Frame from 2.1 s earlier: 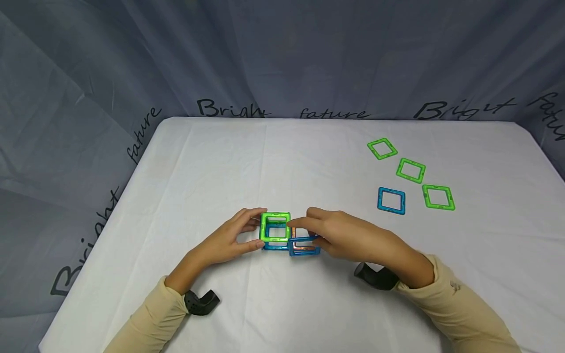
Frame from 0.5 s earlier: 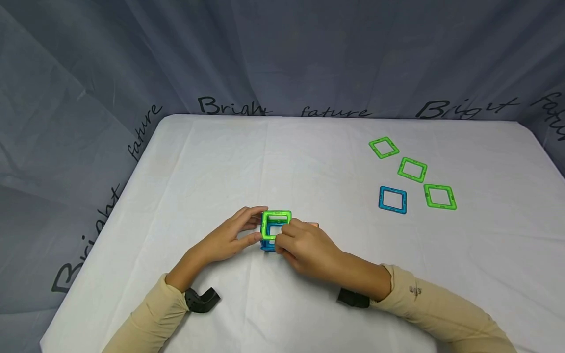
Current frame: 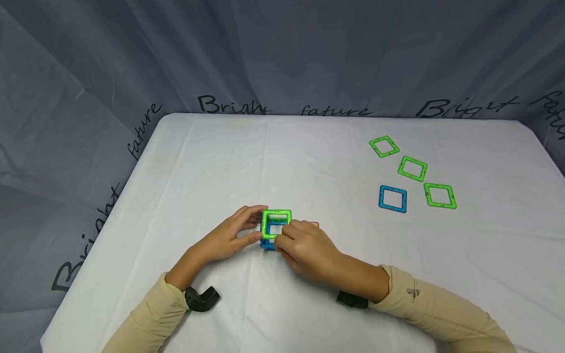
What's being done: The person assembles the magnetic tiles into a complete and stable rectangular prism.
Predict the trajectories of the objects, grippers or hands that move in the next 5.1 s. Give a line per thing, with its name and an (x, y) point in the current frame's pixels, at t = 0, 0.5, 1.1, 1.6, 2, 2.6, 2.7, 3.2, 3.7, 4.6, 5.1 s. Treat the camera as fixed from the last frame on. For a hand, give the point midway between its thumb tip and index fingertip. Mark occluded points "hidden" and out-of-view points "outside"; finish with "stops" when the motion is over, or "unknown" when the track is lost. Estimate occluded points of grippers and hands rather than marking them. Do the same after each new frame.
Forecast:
magnetic tile structure: (277, 228) (284, 229) (279, 229) (278, 229) (284, 231) (288, 231) stops
right hand: (288, 248) (290, 249) (292, 246) (292, 246) (310, 238) (332, 228) (336, 224) (358, 206) (379, 198) (396, 200) (397, 195)

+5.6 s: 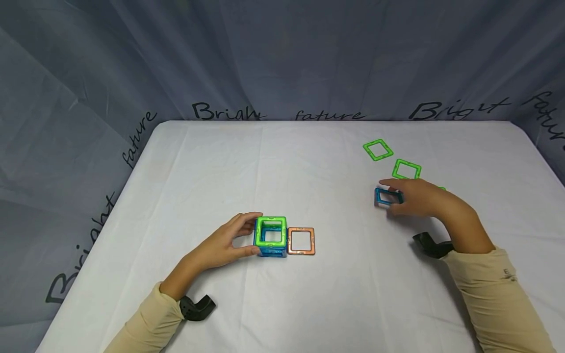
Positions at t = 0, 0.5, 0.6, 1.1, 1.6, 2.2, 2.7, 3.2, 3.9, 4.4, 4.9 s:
blue and orange square magnetic tile: (389, 198) (390, 191) (390, 189) (389, 184) (344, 199) (312, 210) (300, 218) (299, 222) stops
right hand: (392, 196) (392, 192) (393, 190) (397, 181) (355, 192) (322, 203) (310, 212) (306, 217) stops

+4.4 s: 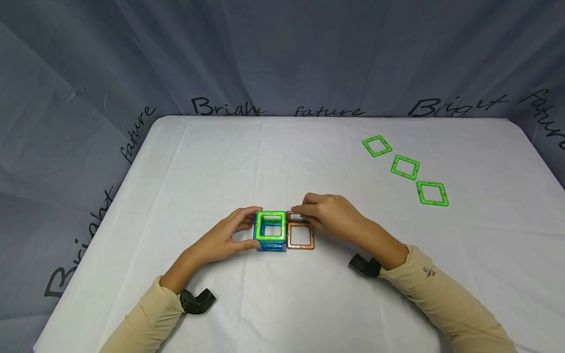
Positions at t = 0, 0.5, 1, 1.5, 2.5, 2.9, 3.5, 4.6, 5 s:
green square magnetic tile: (432, 193) (432, 193) (432, 193) (432, 193) (433, 193) (433, 191) (430, 190) (363, 192) (337, 200)
right hand: (304, 215) (307, 213) (312, 211) (341, 198) (439, 194) (438, 194) (435, 193) (368, 195) (345, 202)

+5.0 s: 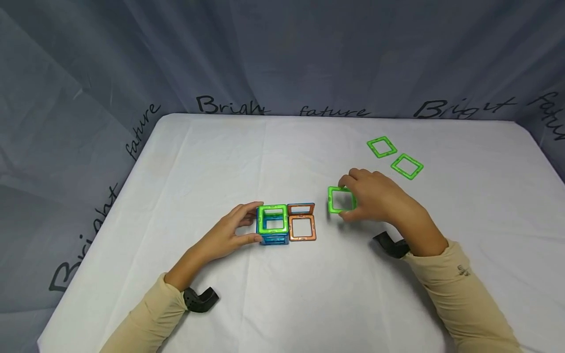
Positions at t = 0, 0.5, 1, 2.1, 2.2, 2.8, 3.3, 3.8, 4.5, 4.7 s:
green square magnetic tile: (342, 200) (325, 209) (315, 213) (303, 217) stops
right hand: (350, 203) (333, 211) (322, 215) (309, 218) (309, 218) (309, 218) (323, 204) (379, 157) (414, 159) (413, 161)

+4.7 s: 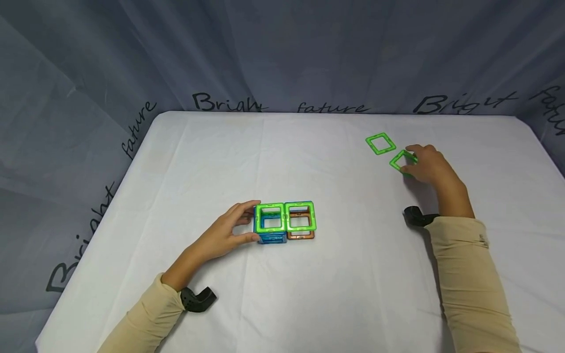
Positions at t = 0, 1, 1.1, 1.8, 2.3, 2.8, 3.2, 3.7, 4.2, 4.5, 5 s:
green square magnetic tile: (405, 162) (401, 165) (399, 167) (363, 189) (349, 203) (339, 219) (333, 228) (314, 241) (303, 240) stops
right hand: (412, 158) (414, 151) (408, 149) (373, 184) (360, 201) (351, 215) (346, 225) (327, 237) (313, 237) stops

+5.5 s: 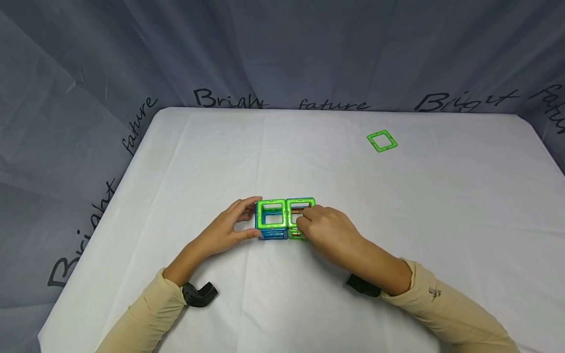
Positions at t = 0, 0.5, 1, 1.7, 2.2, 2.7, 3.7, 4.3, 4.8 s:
green square magnetic tile: (382, 140) (382, 140) (382, 140) (380, 141) (378, 141) (385, 145) (351, 187) (340, 206) (330, 217)
right hand: (312, 231) (315, 228) (314, 222) (372, 144) (381, 141) (386, 145) (349, 186) (341, 206) (331, 217)

